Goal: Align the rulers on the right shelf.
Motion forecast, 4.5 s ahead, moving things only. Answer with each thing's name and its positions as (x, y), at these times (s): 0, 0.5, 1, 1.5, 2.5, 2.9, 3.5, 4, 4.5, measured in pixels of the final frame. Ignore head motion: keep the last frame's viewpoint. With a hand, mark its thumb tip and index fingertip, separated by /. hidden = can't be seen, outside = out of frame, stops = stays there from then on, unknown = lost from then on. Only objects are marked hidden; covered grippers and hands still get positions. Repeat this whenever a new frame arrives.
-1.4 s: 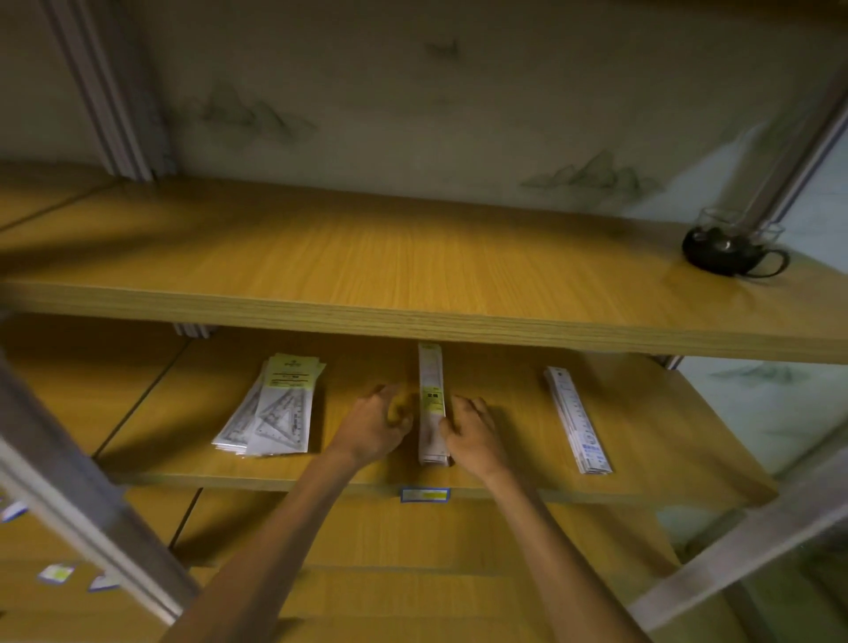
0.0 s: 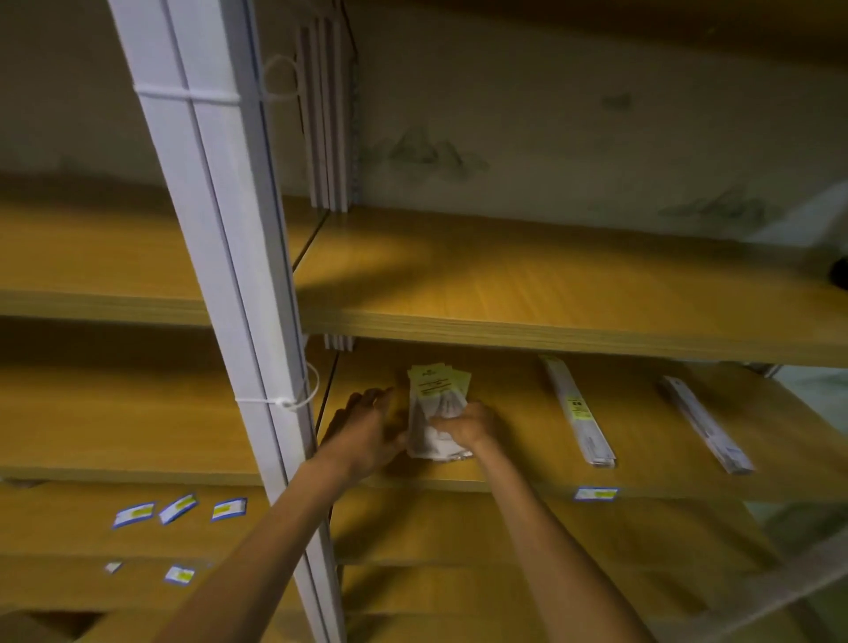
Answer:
stack of packaged set-square rulers with yellow headers: (439, 412) (436, 412) (439, 415) (437, 414) (430, 410) (456, 393) (479, 393) (476, 390) (468, 392)
left hand: (410, 430)/(398, 378) (411, 439)/(397, 389) (413, 449)/(400, 402) (425, 453)/(419, 422) (423, 442)/(414, 404) (457, 411)/(457, 384) (474, 417)/(460, 381) (474, 413)/(471, 382) (467, 410)/(465, 400)
right hand: (428, 419)/(454, 413) (427, 422)/(458, 414) (429, 424)/(460, 416) (427, 424)/(460, 417) (410, 429)/(429, 415) (440, 405)/(463, 384) (468, 420)/(494, 386) (464, 415)/(479, 387) (466, 413)/(484, 393)

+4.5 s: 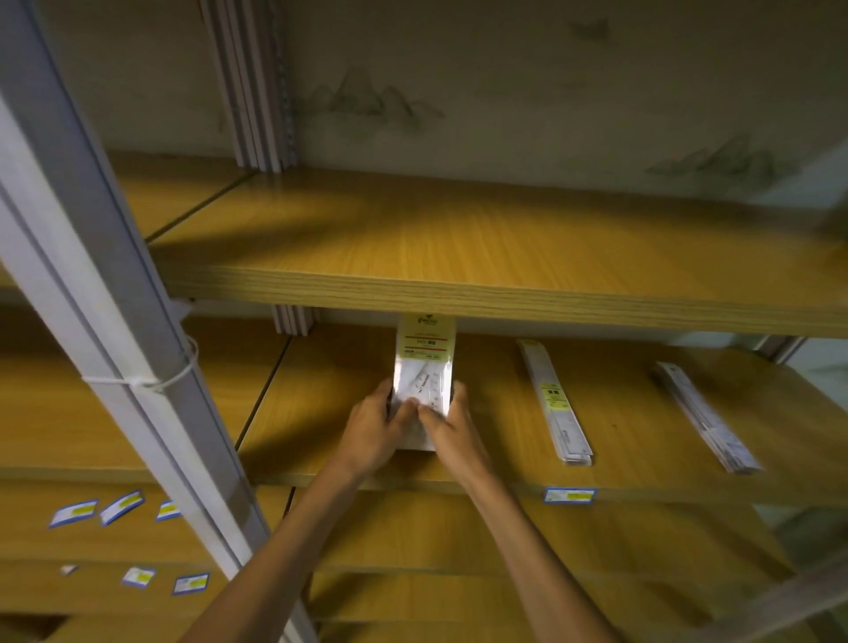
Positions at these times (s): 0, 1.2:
stack of packaged set-square rulers with yellow headers: (423, 378) (408, 395)
left hand: (415, 398)/(416, 386) (416, 398)/(393, 393)
right hand: (415, 401)/(443, 379) (433, 405)/(461, 378)

